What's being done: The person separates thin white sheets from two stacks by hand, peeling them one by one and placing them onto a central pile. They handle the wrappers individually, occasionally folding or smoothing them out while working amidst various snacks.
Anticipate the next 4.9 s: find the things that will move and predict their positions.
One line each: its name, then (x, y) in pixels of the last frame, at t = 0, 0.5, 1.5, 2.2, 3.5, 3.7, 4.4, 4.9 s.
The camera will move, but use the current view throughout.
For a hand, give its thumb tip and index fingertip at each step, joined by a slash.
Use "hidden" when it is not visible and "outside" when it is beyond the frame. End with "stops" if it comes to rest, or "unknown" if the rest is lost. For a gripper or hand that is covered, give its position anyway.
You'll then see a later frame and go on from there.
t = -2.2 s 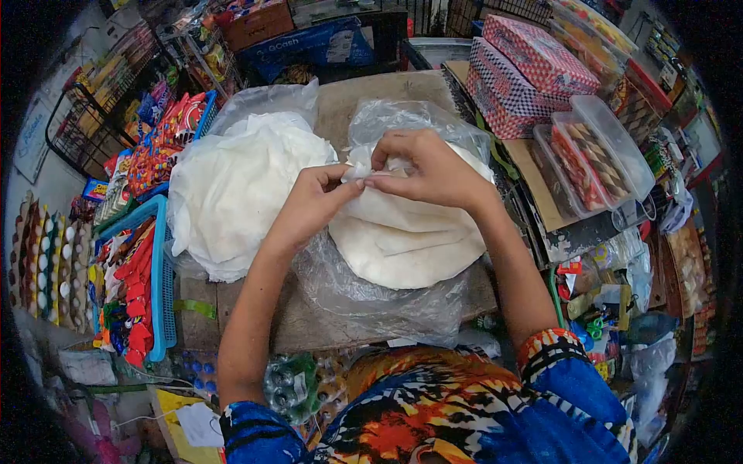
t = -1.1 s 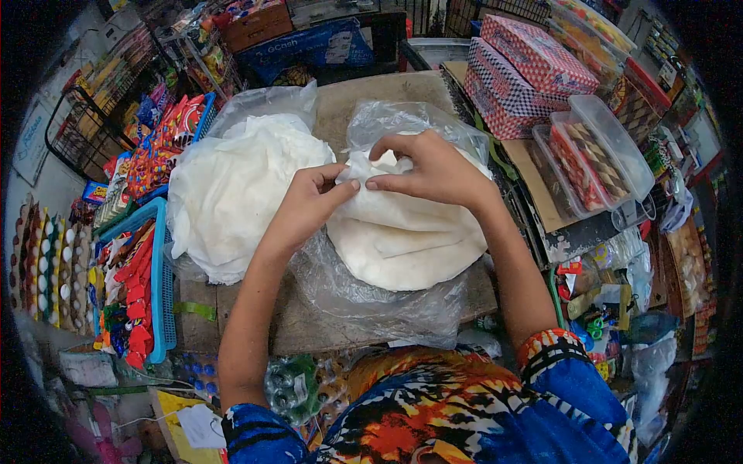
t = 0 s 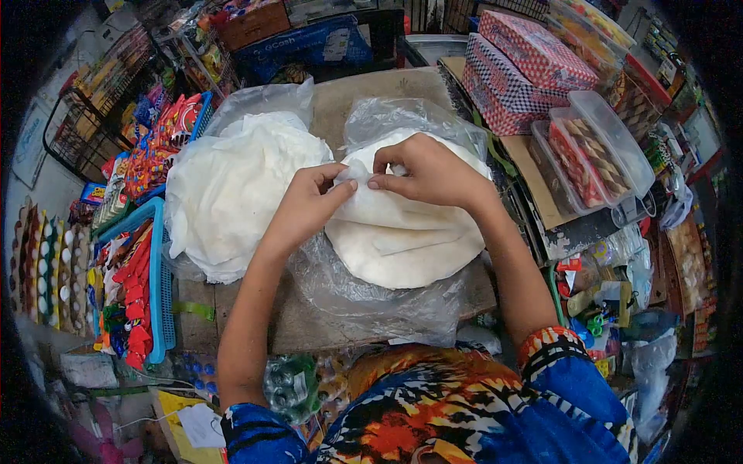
thin white wrapper: (401, 210) (399, 212) (400, 211) (402, 187) (392, 199) (398, 144) (428, 141) (201, 193)
thin white wrapper: hidden hidden hidden hidden hidden (328, 198) (117, 276) (173, 301)
left hand: (355, 186)/(360, 182) (357, 187)/(359, 181) (358, 187)/(360, 179) (349, 183)/(357, 167) (347, 163)/(352, 166) (276, 137)/(286, 145) (71, 226)/(80, 210) (89, 193)/(112, 165)
right hand: (377, 183)/(383, 174) (380, 185)/(385, 177) (382, 182)/(385, 174) (407, 137)/(409, 133) (373, 149)/(383, 152) (436, 100)/(445, 108) (391, 61)/(394, 73) (217, 87)/(232, 97)

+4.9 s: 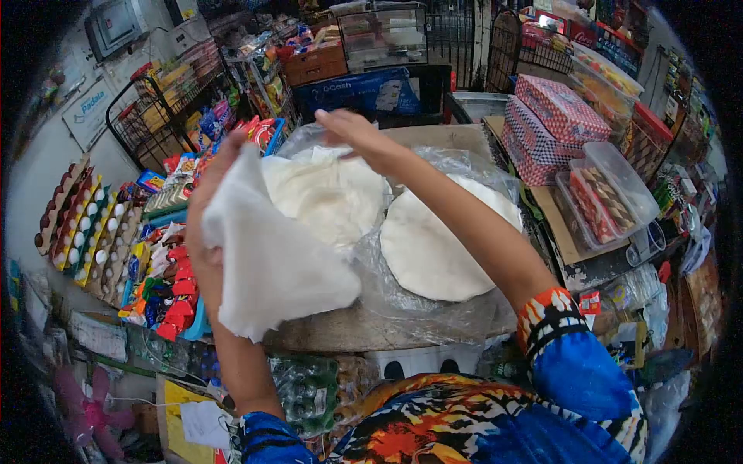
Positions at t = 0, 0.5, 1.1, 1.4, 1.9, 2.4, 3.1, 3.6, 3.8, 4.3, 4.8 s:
thin white wrapper: (269, 258) (427, 237) (449, 243) (453, 235) (446, 241) (450, 240) (451, 239) (451, 239) (445, 239) (441, 236) (436, 228)
left hand: (223, 152)/(248, 141) (361, 144)/(371, 144) (395, 205)/(403, 176) (401, 200)/(398, 181) (394, 196)/(392, 180) (407, 200)/(405, 179) (405, 198)/(404, 183) (411, 196)/(408, 184) (404, 197)/(405, 186) (401, 200)/(402, 187) (386, 191)/(393, 175)
right hand: (317, 114)/(320, 126) (469, 141)/(465, 139) (452, 217)/(439, 196) (459, 181)/(458, 151) (426, 201)/(432, 198) (410, 203)/(423, 204) (422, 201)/(424, 200) (420, 197)/(422, 199) (422, 198)/(424, 201) (421, 183)/(436, 199) (444, 172)/(446, 183)

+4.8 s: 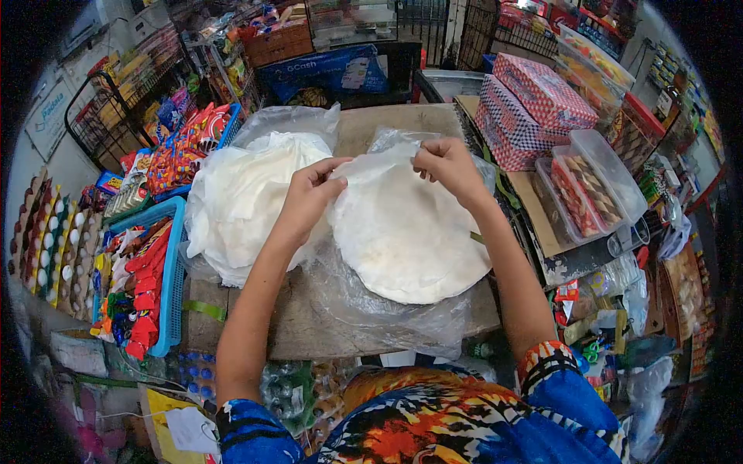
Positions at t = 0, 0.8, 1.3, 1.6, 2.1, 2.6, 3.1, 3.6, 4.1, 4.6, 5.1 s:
thin white wrapper: (404, 223) (398, 235) (400, 236) (398, 232) (396, 233) (398, 238) (373, 213) (373, 212) (377, 215) (379, 212) (369, 206)
left hand: (346, 183)/(354, 165) (347, 180)/(350, 174) (365, 192)/(365, 187) (347, 177)/(344, 180) (357, 176)/(348, 179) (375, 198)/(367, 187) (346, 177)/(339, 174) (358, 181)/(362, 172) (363, 180)/(364, 175) (358, 184)/(362, 173) (346, 170)/(351, 162)
right hand: (413, 160)/(415, 171) (394, 200)/(411, 207) (381, 184)/(405, 190) (386, 181)/(402, 187) (372, 187)/(400, 196) (376, 190)/(387, 193) (394, 183)/(406, 186) (389, 186)/(395, 184) (376, 180)/(374, 170) (385, 168)/(381, 164) (375, 169)/(386, 170)

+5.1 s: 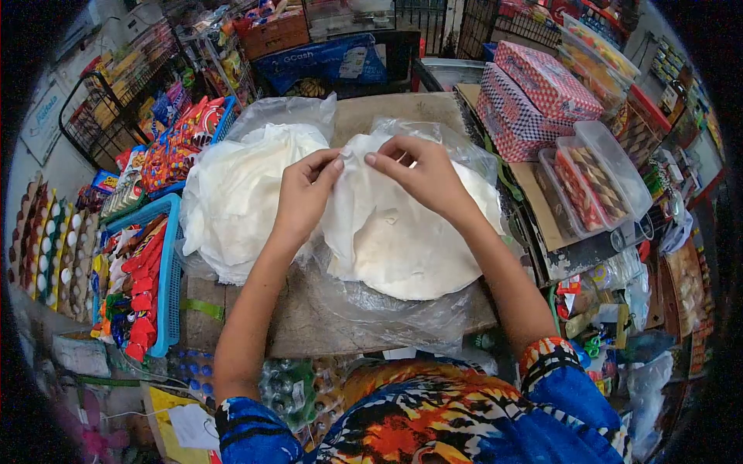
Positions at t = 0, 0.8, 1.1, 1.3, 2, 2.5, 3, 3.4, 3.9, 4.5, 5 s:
thin white wrapper: (366, 200) (336, 181) (322, 196) (324, 203) (307, 189) (242, 197) stops
thin white wrapper: hidden hidden hidden hidden (344, 241) (443, 149) (413, 238) (393, 235) (384, 227) (399, 234) (403, 237)
left hand: (341, 163)/(347, 154) (298, 140)/(298, 123) (309, 148)/(311, 131) (323, 152)/(325, 139) (307, 151)/(312, 139) (373, 205)/(420, 169) (356, 165)/(368, 186) (343, 175)/(350, 173) (329, 166)/(334, 162) (345, 164)/(347, 153) (346, 165)/(351, 153)
right hand: (372, 161)/(384, 161) (371, 204)/(385, 211) (346, 208)/(342, 171) (342, 226)/(332, 211) (359, 228)/(332, 214) (451, 123)/(460, 104) (366, 203)/(366, 193) (357, 204)/(354, 193) (368, 190)/(366, 185) (353, 205)/(364, 198) (354, 201)/(361, 193)

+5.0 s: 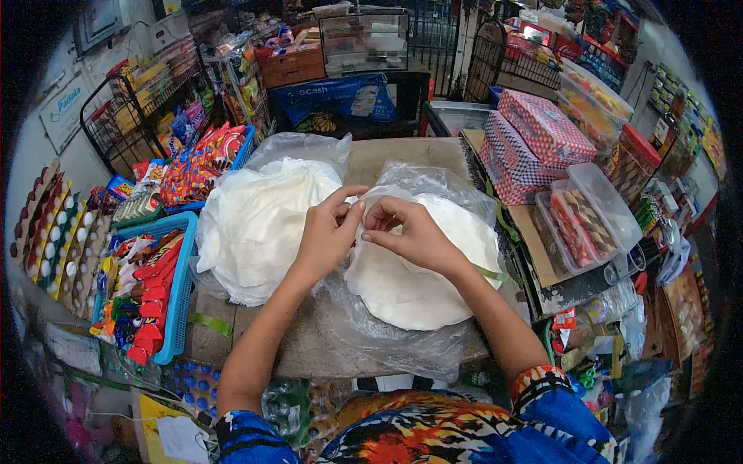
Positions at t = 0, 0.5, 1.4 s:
thin white wrapper: (409, 271) (412, 271) (417, 227)
left hand: (362, 205)/(366, 194) (360, 204)/(367, 191) (375, 232)/(379, 222)
right hand: (367, 238)/(374, 231) (369, 237)/(373, 227) (443, 161)/(436, 171)

